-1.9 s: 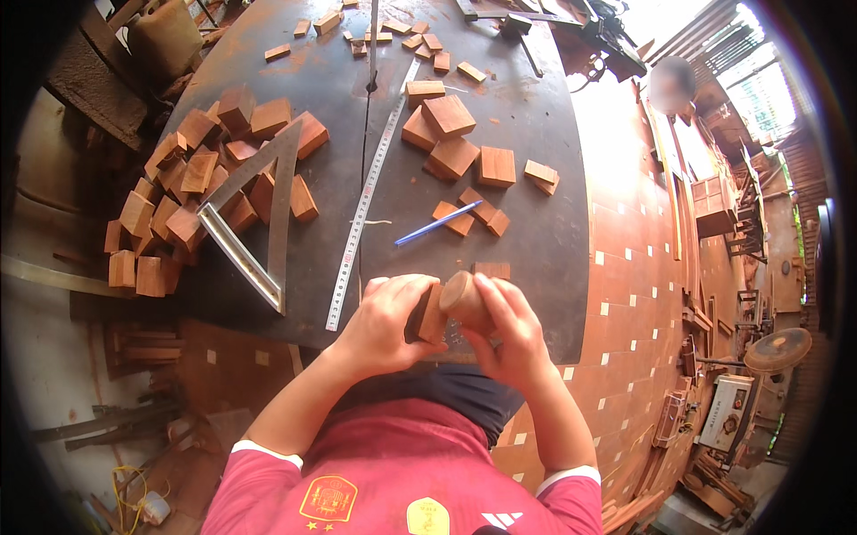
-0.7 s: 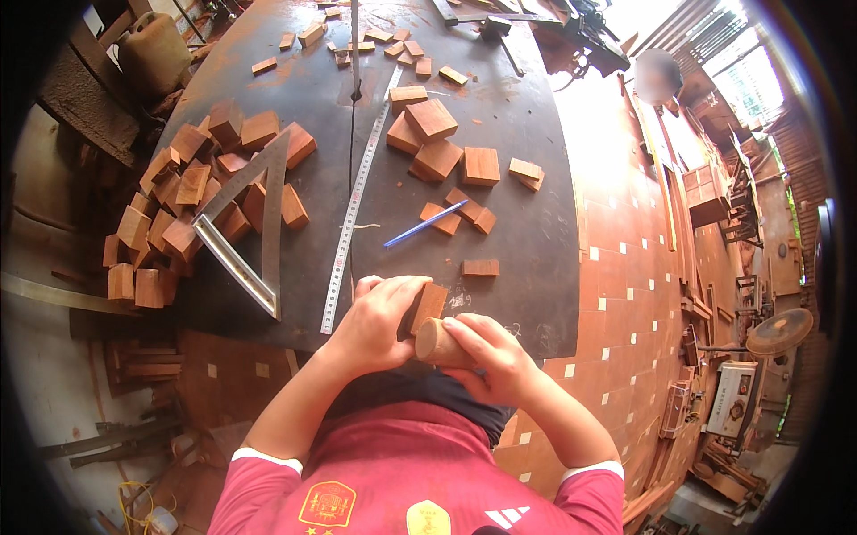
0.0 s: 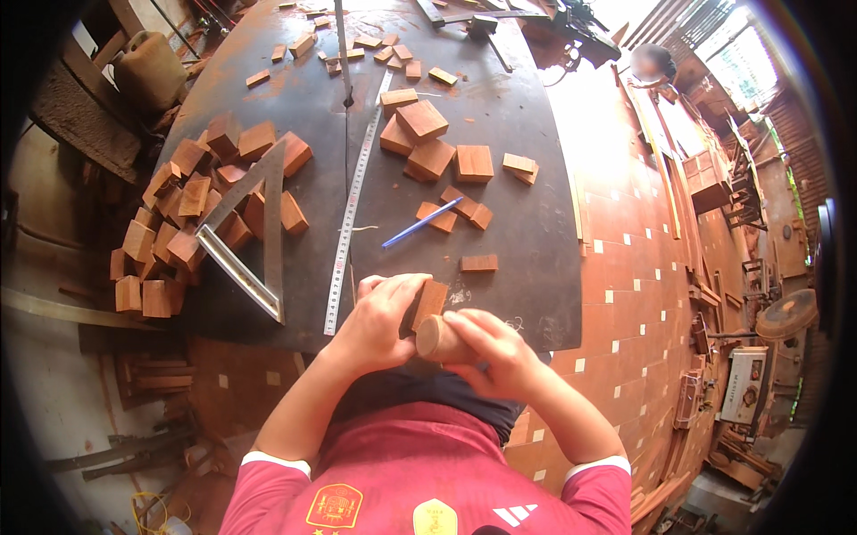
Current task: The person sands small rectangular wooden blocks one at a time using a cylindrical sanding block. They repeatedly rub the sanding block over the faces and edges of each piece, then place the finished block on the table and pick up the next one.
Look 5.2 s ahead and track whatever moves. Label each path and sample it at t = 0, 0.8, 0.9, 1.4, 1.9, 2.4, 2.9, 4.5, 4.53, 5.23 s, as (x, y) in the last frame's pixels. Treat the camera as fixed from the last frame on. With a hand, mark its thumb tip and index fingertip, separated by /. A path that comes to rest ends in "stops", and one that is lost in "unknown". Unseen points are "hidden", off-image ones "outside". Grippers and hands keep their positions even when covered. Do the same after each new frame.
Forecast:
cylindrical sanding block: (446, 341) (447, 305) (437, 337) (445, 315) (451, 306) (454, 313) (450, 328) (551, 376) (551, 380) (549, 387)
small rectangular wooden block: (427, 306) (413, 304) (416, 304) (412, 307) (414, 306) (417, 306) (426, 306) (526, 288) (539, 285) (529, 279)
left hand: (430, 337)/(425, 277) (426, 339)/(424, 275) (420, 335)/(419, 275) (426, 337)/(423, 277) (426, 339)/(424, 278) (431, 341)/(428, 278) (434, 345)/(429, 278) (528, 327)/(529, 251) (540, 322)/(541, 247) (517, 317)/(548, 255)
right hand: (449, 359)/(445, 310) (448, 332)/(457, 279) (440, 351)/(442, 300) (447, 339)/(450, 285) (444, 340)/(452, 284) (448, 343)/(457, 290) (451, 349)/(460, 297) (531, 386)/(568, 356) (530, 391)/(566, 362) (527, 396)/(566, 368)

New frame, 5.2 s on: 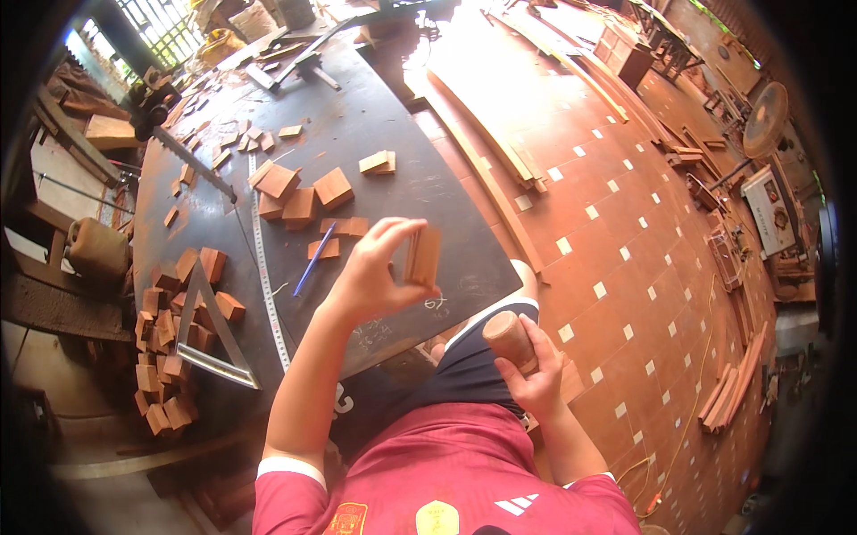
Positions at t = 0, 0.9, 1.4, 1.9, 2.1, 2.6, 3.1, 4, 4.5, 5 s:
cylindrical sanding block: (512, 341) (445, 334) (424, 334) (360, 324) (366, 307) (362, 351) (356, 342) (363, 340) (361, 351) (363, 354)
small rectangular wooden block: (422, 257) (340, 320) (340, 322) (346, 324) (345, 326) (354, 323) (354, 321) stops
left hand: (433, 295)/(425, 226) (358, 327)/(337, 291) (353, 342)/(322, 301) (353, 346)/(333, 328) (354, 347)/(333, 327) (356, 349)/(335, 327) (357, 348)/(337, 327) stops
right hand: (494, 360)/(519, 315) (438, 358)/(446, 309) (419, 359)/(423, 306) (370, 352)/(348, 308) (372, 339)/(354, 289) (376, 361)/(354, 318) (369, 365)/(347, 319) (376, 357)/(356, 311) (374, 364)/(354, 317) (377, 366)/(358, 318)

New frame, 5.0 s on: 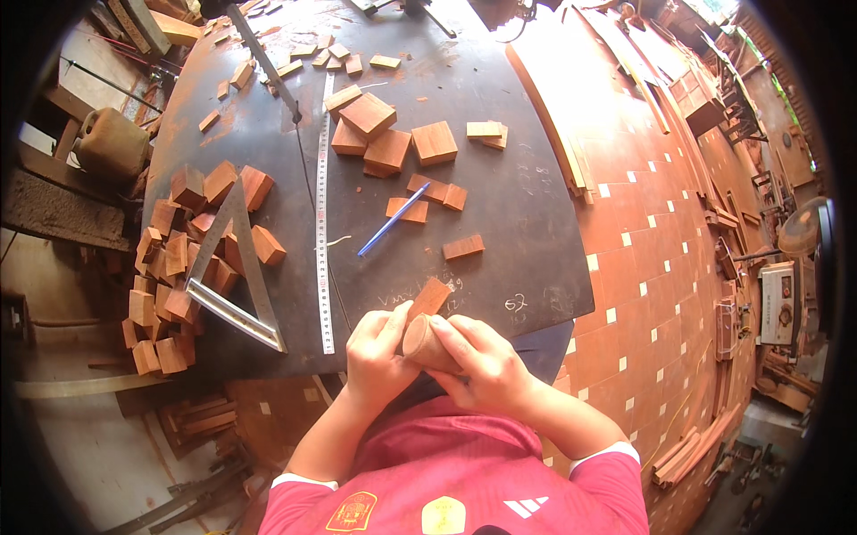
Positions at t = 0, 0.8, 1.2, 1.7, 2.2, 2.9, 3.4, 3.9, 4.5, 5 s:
cylindrical sanding block: (431, 344) (437, 335) (458, 305) (452, 311) (444, 323) (425, 338) (440, 326) (445, 319) (511, 299) (535, 313)
small rectangular wooden block: (427, 301) (430, 299) (424, 306) (427, 305) (430, 299) (437, 298) (435, 298) (429, 301) (427, 304) (419, 259)
left hand: (419, 330)/(407, 301) (423, 332)/(412, 301) (425, 331)/(414, 299) (425, 334)/(416, 299) (426, 332)/(418, 301) (425, 332)/(418, 301) (425, 335)/(416, 300) (426, 334)/(415, 300) (421, 329)/(408, 283) (422, 288)/(404, 259)
right hand: (438, 358)/(441, 306) (443, 355)/(445, 301) (450, 338)/(457, 283) (451, 336)/(456, 276) (441, 350)/(441, 287) (431, 357)/(430, 299) (438, 356)/(436, 300) (445, 348)/(444, 296) (493, 314)/(522, 261) (513, 327)/(547, 275)

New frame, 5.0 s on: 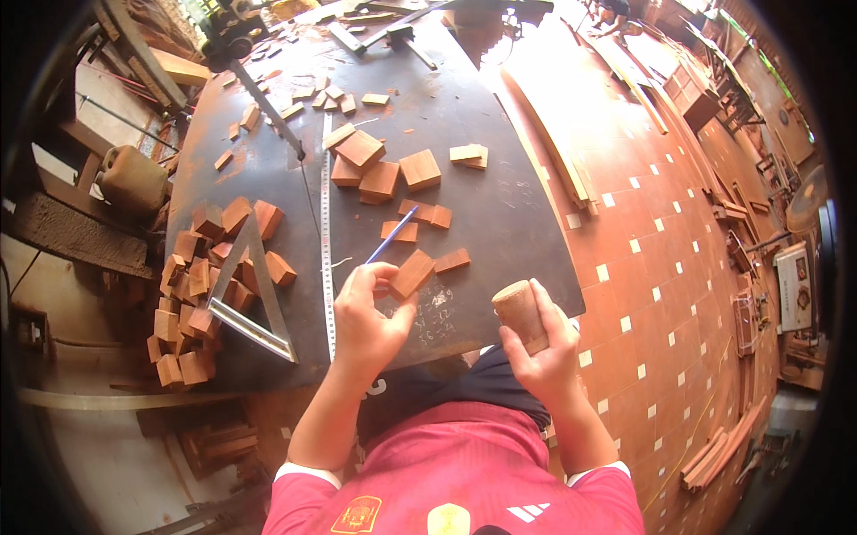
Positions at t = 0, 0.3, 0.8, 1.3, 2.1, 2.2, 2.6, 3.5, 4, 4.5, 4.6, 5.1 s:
cylindrical sanding block: (521, 316) (466, 306) (436, 337) (446, 286) (425, 338) (424, 333) (420, 340) (444, 287) (430, 309) (425, 337) (443, 292) (433, 308)
small rectangular wooden block: (411, 274) (414, 307) (416, 307) (417, 309) (415, 302) (414, 298) (415, 302) (416, 307) (411, 306) (421, 302) (417, 308) (411, 309)
left hand: (416, 300)/(397, 274) (436, 331)/(402, 276) (430, 327)/(410, 283) (430, 330)/(411, 284) (420, 320)/(408, 280) (420, 320)/(408, 280) (424, 325)/(408, 280) (419, 327)/(414, 281) stops
right hand: (502, 331)/(529, 279) (459, 332)/(470, 270) (450, 355)/(423, 304) (449, 320)/(436, 265) (430, 364)/(412, 308) (429, 364)/(414, 306) (428, 363)/(409, 311) (441, 325)/(432, 268) (438, 336)/(429, 277) (434, 354)/(423, 302) (441, 331)/(436, 277) (439, 334)/(433, 276)

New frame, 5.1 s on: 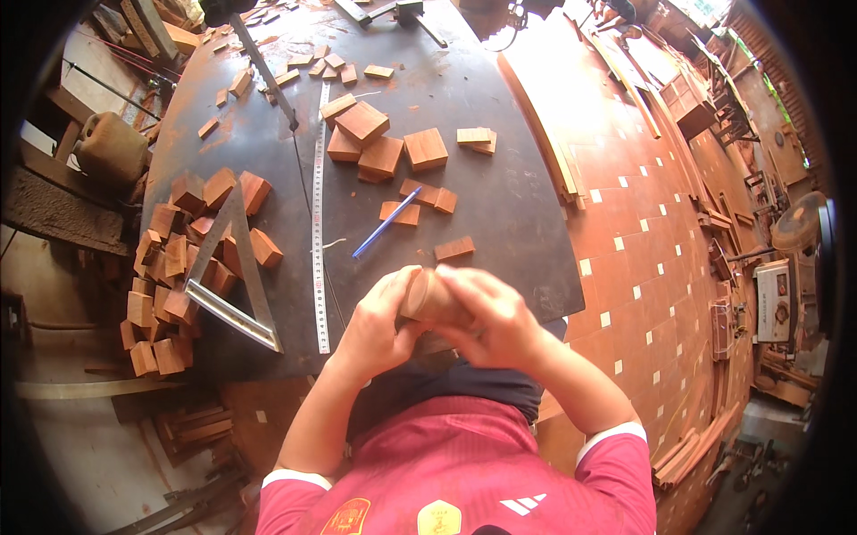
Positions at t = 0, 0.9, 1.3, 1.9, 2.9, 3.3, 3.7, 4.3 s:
cylindrical sanding block: (437, 298) (451, 279) (441, 321) (443, 310) (446, 310) (541, 347) (561, 372) (544, 345)
small rectangular wooden block: (408, 297) (418, 299) (419, 290) (414, 294) (414, 295) (498, 240) (517, 202) (444, 262)
left hand: (421, 320)/(418, 267) (419, 320)/(420, 269) (423, 319)/(419, 267) (419, 319)/(421, 269) (423, 319)/(422, 269) (504, 270)/(496, 206) (507, 220)/(507, 174) (444, 299)/(437, 231)
right hand: (440, 326)/(441, 265) (442, 321)/(447, 265) (442, 344)/(441, 288) (445, 334)/(447, 277) (445, 340)/(452, 282) (519, 363)/(555, 321) (535, 384)/(576, 348) (521, 362)/(558, 319)

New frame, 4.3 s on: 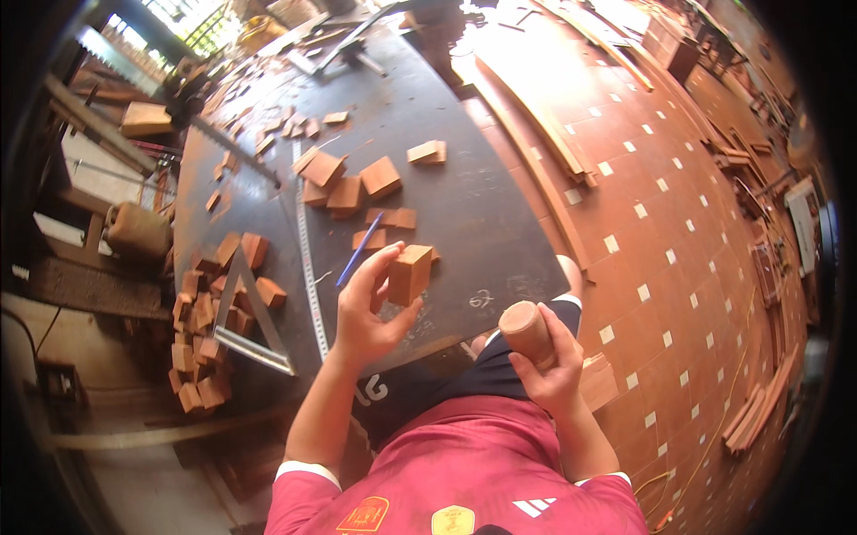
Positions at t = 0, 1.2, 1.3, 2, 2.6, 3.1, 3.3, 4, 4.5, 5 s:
cylindrical sanding block: (528, 334) (417, 349) (417, 331) (407, 340) (416, 333) (412, 357) (417, 308) (411, 332) (422, 312) (424, 350)
small rectangular wooden block: (410, 274) (401, 335) (398, 339) (397, 327) (397, 329) (401, 326) (397, 330) (395, 328) (402, 332) (410, 326)
left hand: (419, 308)/(396, 248) (416, 361)/(393, 310) (417, 361)/(392, 310) (398, 350)/(391, 305) (413, 357)/(392, 303) (404, 351)/(392, 303) (406, 354)/(394, 303) (413, 355)/(395, 304) stops
right hand: (508, 355)/(536, 306) (435, 370)/(405, 332) (433, 357)/(407, 315) (420, 361)/(400, 317) (423, 356)/(407, 312) (425, 370)/(403, 325) (424, 341)/(409, 294) (423, 353)/(406, 306) (429, 348)/(413, 303) (431, 367)/(412, 321)

